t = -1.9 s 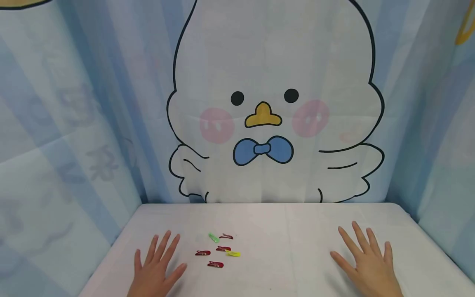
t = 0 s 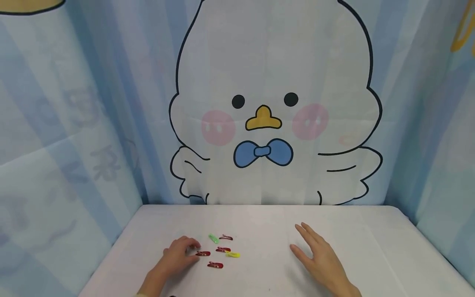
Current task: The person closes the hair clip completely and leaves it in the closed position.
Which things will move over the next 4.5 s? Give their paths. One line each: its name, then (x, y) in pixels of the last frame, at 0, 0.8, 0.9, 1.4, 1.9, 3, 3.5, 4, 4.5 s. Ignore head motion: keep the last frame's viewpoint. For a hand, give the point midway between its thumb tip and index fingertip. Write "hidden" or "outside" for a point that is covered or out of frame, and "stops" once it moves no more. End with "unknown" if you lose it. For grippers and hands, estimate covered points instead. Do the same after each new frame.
dark red hair clip: (203, 254) (204, 254) (204, 253) (214, 247) (229, 247) (257, 250) (261, 250) stops
left hand: (201, 251) (202, 253) (202, 252) (211, 246) (227, 248) (254, 248) (258, 249) stops

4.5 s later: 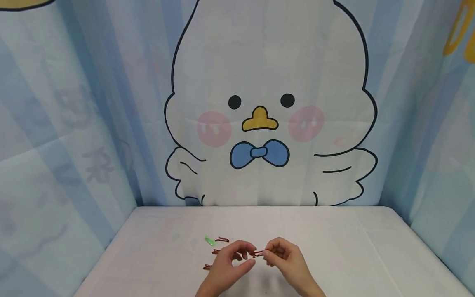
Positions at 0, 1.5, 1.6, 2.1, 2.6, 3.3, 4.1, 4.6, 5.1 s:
dark red hair clip: (260, 253) (259, 251) (259, 251) (258, 252) (258, 251) (259, 253) (257, 253) (266, 246) (273, 243)
left hand: (257, 250) (255, 247) (255, 247) (254, 250) (253, 247) (254, 246) (250, 246) (234, 243) (219, 247)
right hand: (265, 249) (265, 248) (264, 248) (265, 250) (263, 248) (262, 251) (262, 252) (270, 246) (277, 242)

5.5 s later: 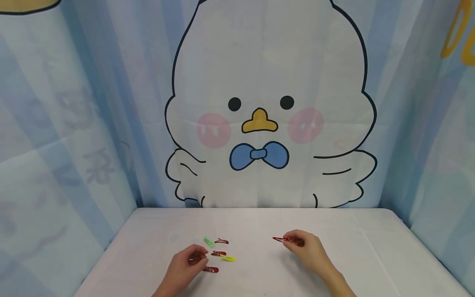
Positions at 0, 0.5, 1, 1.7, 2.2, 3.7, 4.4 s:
dark red hair clip: (281, 239) (287, 234) (291, 235) (294, 242) (293, 245) (293, 245) (297, 244)
left hand: (210, 254) (208, 262) (209, 265) (210, 266) (209, 266) (207, 262) (210, 258)
right hand: (284, 240) (291, 235) (295, 234) (296, 241) (295, 242) (296, 238) (302, 234)

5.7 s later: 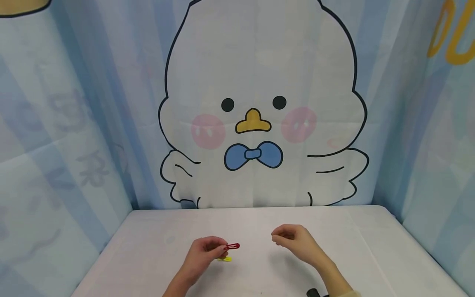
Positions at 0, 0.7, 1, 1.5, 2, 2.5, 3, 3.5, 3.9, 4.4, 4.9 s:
dark red hair clip: (232, 247) (246, 248) (251, 249) stops
left hand: (228, 244) (242, 244) (246, 245) stops
right hand: (273, 235) (258, 246) stops

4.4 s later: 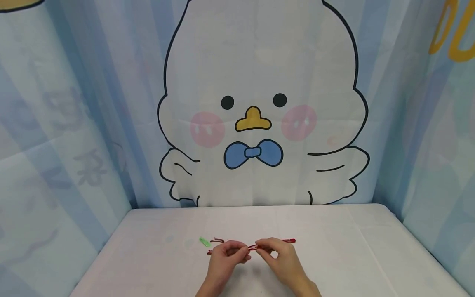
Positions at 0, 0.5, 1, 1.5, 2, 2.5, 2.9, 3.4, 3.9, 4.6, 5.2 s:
dark red hair clip: (253, 247) (253, 247) (257, 243) (269, 239) (276, 241) (281, 240) (285, 245) (289, 247) (292, 251) (287, 252) (288, 252)
yellow hair clip: hidden hidden hidden (224, 258) (224, 258) (224, 258) (224, 258) (225, 258) (226, 258) (227, 250) (230, 246)
left hand: (249, 245) (248, 243) (236, 234) (220, 235) (217, 245) (217, 251) (219, 254) (222, 254) (221, 254) (223, 247) (226, 243)
right hand: (257, 246) (257, 246) (263, 242) (276, 239) (282, 239) (286, 238) (289, 243) (294, 246) (295, 248) (291, 250) (289, 242)

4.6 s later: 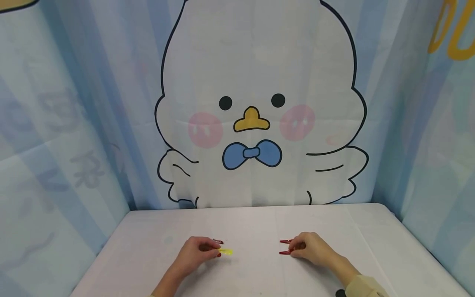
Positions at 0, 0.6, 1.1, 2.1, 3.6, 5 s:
yellow hair clip: (226, 252) (229, 247) (233, 246) (244, 247) (248, 251) (249, 252)
left hand: (222, 249) (225, 245) (228, 244) (238, 244) (242, 245) (245, 248)
right hand: (290, 251) (288, 242) (282, 233) (260, 243) (253, 251) (255, 252)

